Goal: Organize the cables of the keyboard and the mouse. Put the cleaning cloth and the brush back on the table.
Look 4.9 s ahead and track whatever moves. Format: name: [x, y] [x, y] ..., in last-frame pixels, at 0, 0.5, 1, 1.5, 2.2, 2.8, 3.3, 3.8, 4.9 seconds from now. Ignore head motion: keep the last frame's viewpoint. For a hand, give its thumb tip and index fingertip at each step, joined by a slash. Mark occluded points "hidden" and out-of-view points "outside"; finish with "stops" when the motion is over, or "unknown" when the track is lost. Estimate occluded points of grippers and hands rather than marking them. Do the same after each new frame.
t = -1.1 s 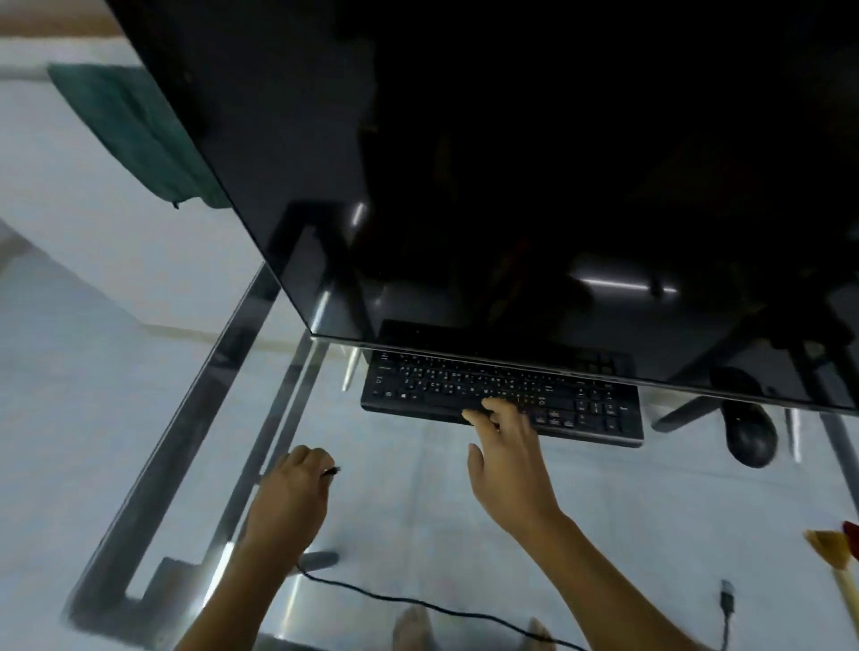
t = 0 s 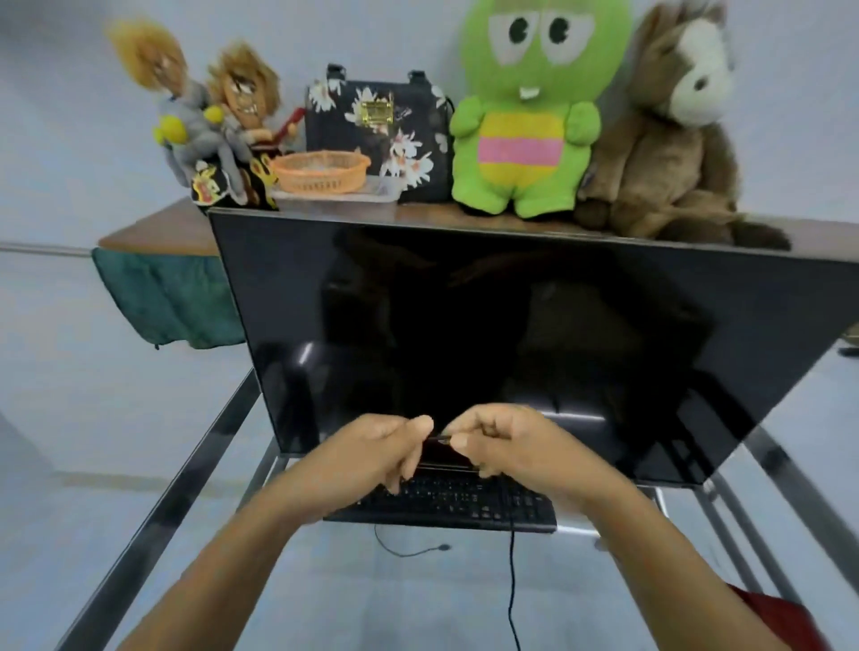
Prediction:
black USB cable: [510, 517] [464, 404] [477, 342] [529, 418] [530, 431] [532, 402] [576, 437] [589, 529] [583, 501]
left hand: [434, 411]/[409, 471] [457, 294]/[471, 317] [425, 252]/[475, 296] [526, 411]/[518, 480] [539, 379]/[531, 444] [503, 335]/[526, 395] [560, 416]/[577, 419] [574, 509]/[578, 515] [588, 507]/[566, 497]
right hand: [449, 437]/[438, 444] [519, 431]/[491, 437] [537, 350]/[512, 364] [569, 359]/[555, 348] [538, 422]/[542, 425] [566, 359]/[516, 395] [599, 422]/[601, 440] [613, 527]/[611, 533] [611, 525]/[604, 500]

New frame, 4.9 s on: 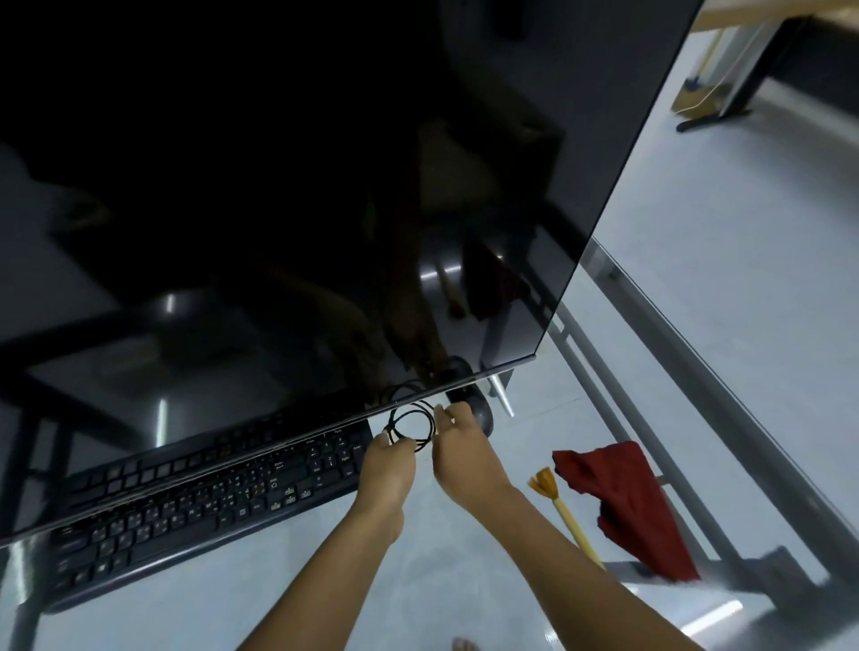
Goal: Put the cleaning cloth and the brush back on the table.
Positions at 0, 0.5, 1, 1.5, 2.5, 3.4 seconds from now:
red cleaning cloth: [631, 503] [641, 515] [652, 480] outside outside outside
yellow-handled brush: [566, 517] [587, 539] [590, 523] outside outside outside
left hand: [407, 440]/[390, 429] [541, 486]/[534, 504] [589, 473]/[577, 485] outside outside outside
right hand: [444, 441]/[436, 412] [641, 450]/[640, 441] [646, 448]/[652, 452] outside outside outside

